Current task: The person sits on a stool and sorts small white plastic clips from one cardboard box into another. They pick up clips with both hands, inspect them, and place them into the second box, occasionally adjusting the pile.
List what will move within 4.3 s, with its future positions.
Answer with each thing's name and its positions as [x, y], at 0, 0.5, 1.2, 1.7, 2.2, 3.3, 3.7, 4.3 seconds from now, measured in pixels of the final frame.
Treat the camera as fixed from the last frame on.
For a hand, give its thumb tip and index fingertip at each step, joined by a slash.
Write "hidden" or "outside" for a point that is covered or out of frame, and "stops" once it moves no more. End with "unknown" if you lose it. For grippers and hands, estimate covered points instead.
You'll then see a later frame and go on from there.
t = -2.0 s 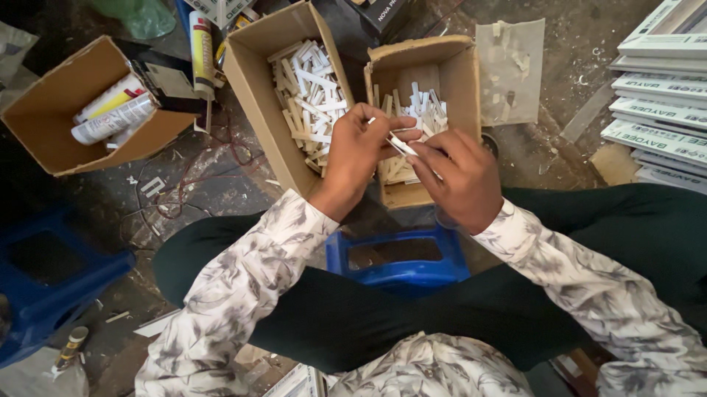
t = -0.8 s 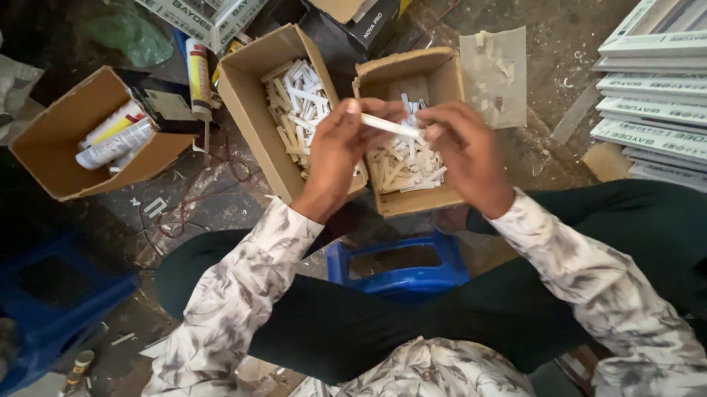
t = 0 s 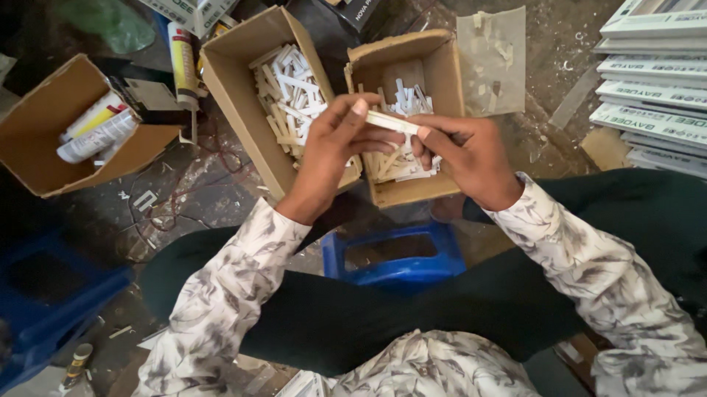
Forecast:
white plastic clip: hidden hidden hidden [415, 127] [396, 123] [393, 113] [395, 112] [397, 118]
left hand: [355, 103]/[382, 110] [354, 107]/[366, 119] [317, 135]/[318, 135] [376, 139]/[362, 142] [379, 116]/[394, 110] [366, 104]/[380, 86] [367, 107]/[380, 85] [373, 119]/[389, 92]
right hand: [422, 134]/[405, 124] [409, 139]/[396, 128] [420, 156]/[421, 153] [422, 134]/[424, 122] [419, 137]/[420, 122] [446, 133]/[443, 112] [450, 129]/[446, 114] [441, 135]/[440, 114]

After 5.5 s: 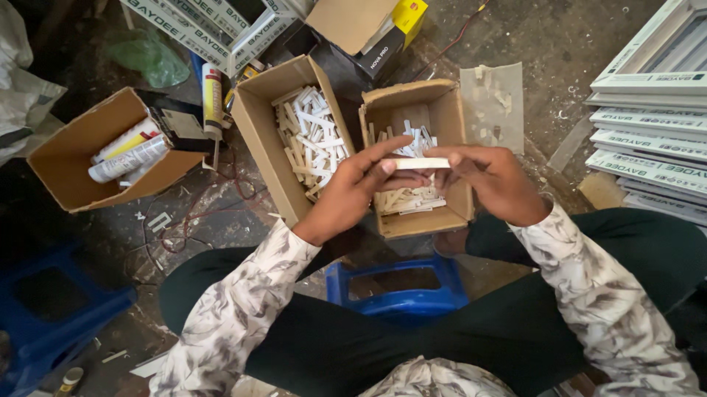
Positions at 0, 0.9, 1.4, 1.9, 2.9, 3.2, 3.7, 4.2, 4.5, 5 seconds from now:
white plastic clip: [418, 163] [410, 171] [411, 163] [401, 173] [412, 166] [348, 138] hidden hidden hidden hidden
left hand: [391, 162]/[411, 140] [389, 164]/[405, 165] [402, 169]/[412, 150] [397, 176]/[405, 164] [394, 161]/[408, 157] [339, 144]/[343, 140] [333, 160]/[328, 158] [329, 165]/[330, 166] [324, 167]/[326, 169] [357, 159]/[349, 155]
right hand: [448, 157]/[428, 154] [435, 178]/[428, 163] [436, 182]/[432, 168] [425, 194]/[427, 183] [447, 177]/[433, 160] [465, 145]/[466, 125] [457, 147]/[460, 136] [418, 180]/[418, 171] [412, 191]/[413, 183] [419, 180]/[419, 164]

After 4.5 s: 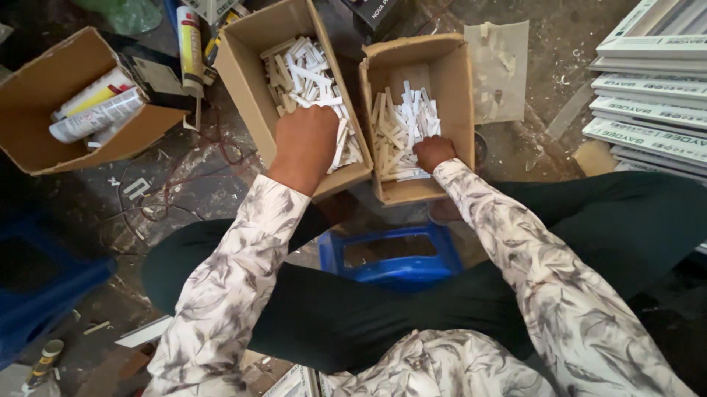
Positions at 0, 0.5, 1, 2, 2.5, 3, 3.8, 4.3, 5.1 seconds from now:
bunch of white plastic clips: hidden hidden [408, 157] [363, 116] [335, 101] [351, 103] [350, 102] [385, 103] [387, 117]
left hand: [320, 130]/[322, 132] [357, 121]/[348, 116] [409, 121]/[429, 132] [395, 108]/[380, 133] [378, 93]/[360, 119] [374, 74]/[387, 91] [323, 62]/[356, 59] [333, 83]/[374, 67] [367, 91]/[398, 73]
right hand: [410, 158]/[412, 149] [419, 146]/[419, 129] [422, 135]/[416, 117] [425, 113]/[431, 117] [398, 120]/[410, 114] [398, 113]/[410, 101] [391, 140]/[396, 127] [399, 142]/[405, 127] [388, 165]/[382, 128]

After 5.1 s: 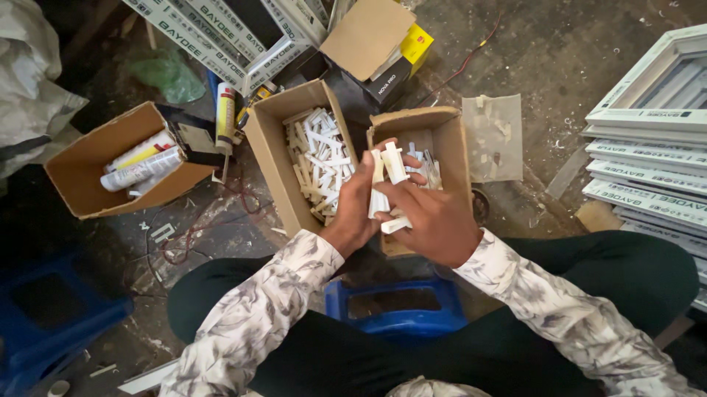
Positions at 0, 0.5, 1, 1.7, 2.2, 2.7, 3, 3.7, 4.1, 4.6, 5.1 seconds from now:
bunch of white plastic clips: [386, 176] [387, 181] [388, 190] [399, 202] [394, 202] [377, 176] [367, 167] [372, 176] [374, 179] [376, 180] [367, 175]
white plastic clip: hidden hidden hidden hidden hidden hidden hidden [419, 183] [409, 188] stops
left hand: [369, 154]/[396, 140] [395, 174]/[400, 154] [406, 184]/[404, 167] [417, 213]/[417, 183] [418, 211]/[415, 194] [407, 193]/[399, 176] [399, 175]/[388, 180] [403, 176]/[405, 181] [400, 182]/[400, 182] [393, 184]/[394, 192] [397, 179]/[394, 190]
right hand: [386, 219]/[379, 187] [440, 196]/[427, 171] [419, 207]/[415, 181] [454, 172]/[442, 174] [424, 193]/[402, 192] [412, 200]/[407, 195] [422, 220]/[417, 214] [424, 197]/[431, 192] [420, 208]/[424, 192] [420, 202]/[421, 190] [431, 191]/[433, 172]

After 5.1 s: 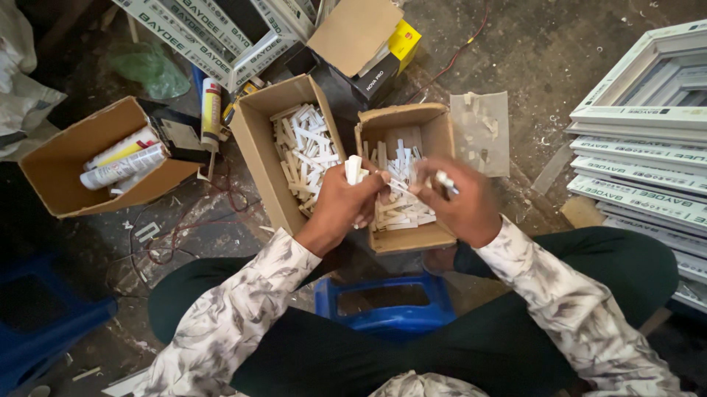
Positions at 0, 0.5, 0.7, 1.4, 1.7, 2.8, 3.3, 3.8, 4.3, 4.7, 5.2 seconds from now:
bunch of white plastic clips: [355, 171] [352, 168] [347, 165] [343, 163] [345, 163] [354, 170] [349, 169] [350, 170] [359, 175] [368, 189] [357, 172]
white plastic clip: [400, 187] [403, 181] [402, 175] [402, 173] [403, 171] [408, 184] [408, 180] [411, 178] [406, 178] [406, 189] [408, 176]
left hand: [385, 175]/[382, 186] [382, 170]/[376, 182] [379, 166]/[374, 174] [375, 162]/[372, 171] [376, 162]/[372, 172] [381, 167]/[381, 180] [380, 165]/[375, 179] [380, 167]/[376, 177] [387, 174]/[385, 184] [397, 188]/[397, 197] [388, 171]/[386, 187]
right hand: [419, 187]/[421, 168] [457, 161]/[443, 130] [447, 164]/[446, 139] [427, 186]/[427, 171] [429, 181]/[430, 169] [436, 189]/[431, 172] [438, 196]/[431, 179] [440, 191]/[434, 177] [426, 191]/[419, 170] [419, 197]/[408, 175] [427, 196]/[414, 166]

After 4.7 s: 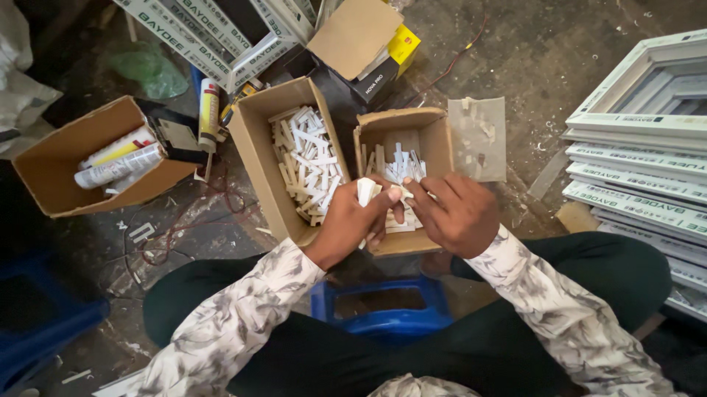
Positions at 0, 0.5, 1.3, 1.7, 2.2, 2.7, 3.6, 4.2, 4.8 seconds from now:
bunch of white plastic clips: [367, 192] [356, 175] [357, 182] [360, 194] [331, 147] [343, 178] [365, 192] [369, 198] [372, 207]
white plastic clip: hidden hidden hidden hidden hidden hidden [398, 192] [402, 190] [406, 204]
left hand: [396, 192]/[396, 201] [386, 175]/[384, 191] [385, 182]/[386, 183] [388, 193]/[385, 185] [359, 149]/[362, 155] [341, 148]/[364, 137] [356, 172]/[380, 159] [378, 180]/[402, 169] [381, 203]/[405, 178]
right hand: [417, 201]/[406, 179] [425, 200]/[413, 170] [427, 191]/[413, 180] [429, 195]/[418, 184] [423, 209]/[420, 203] [398, 198]/[389, 185] [406, 206]/[397, 197] [411, 206]/[402, 196] [410, 201]/[410, 193]

